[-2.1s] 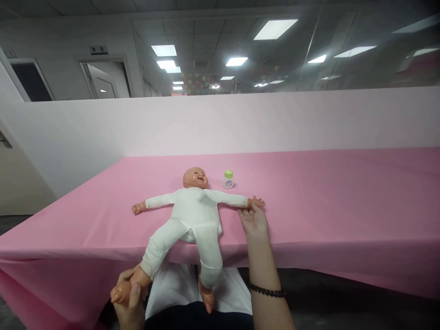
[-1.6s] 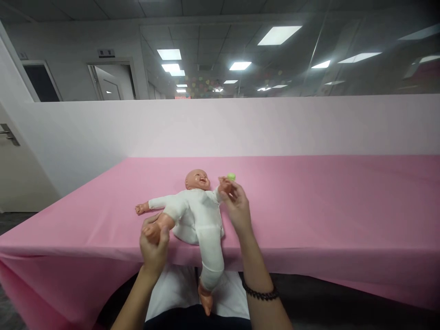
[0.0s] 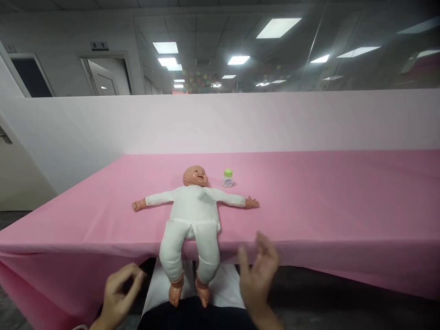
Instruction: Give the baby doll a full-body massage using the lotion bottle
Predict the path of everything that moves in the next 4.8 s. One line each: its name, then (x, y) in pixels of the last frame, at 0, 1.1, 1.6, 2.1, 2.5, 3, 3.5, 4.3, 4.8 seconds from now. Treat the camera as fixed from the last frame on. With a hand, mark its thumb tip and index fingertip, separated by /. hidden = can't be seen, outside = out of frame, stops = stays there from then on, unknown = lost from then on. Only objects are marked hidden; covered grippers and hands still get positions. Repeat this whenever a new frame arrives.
left hand: (145, 271)/(144, 278) (184, 197)/(185, 188) (168, 185)/(167, 177) (155, 182)/(155, 180) (180, 192)/(182, 181) (162, 180)/(159, 174) (158, 177)/(155, 173) (162, 178)/(160, 170) unknown
right hand: (242, 250)/(260, 237) (219, 225)/(225, 210) (230, 246)/(237, 236) (220, 296)/(223, 300) (207, 221)/(215, 206) (221, 266)/(231, 258) (219, 273)/(222, 283) (216, 254)/(221, 246) (217, 267)/(218, 263)

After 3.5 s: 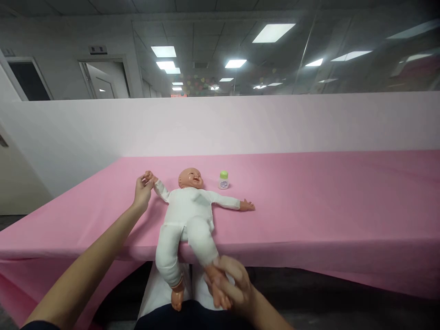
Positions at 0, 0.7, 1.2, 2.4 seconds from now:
right hand: (212, 275)/(214, 285) (209, 256)/(213, 247) (210, 269)/(210, 264) (223, 285)/(220, 287)

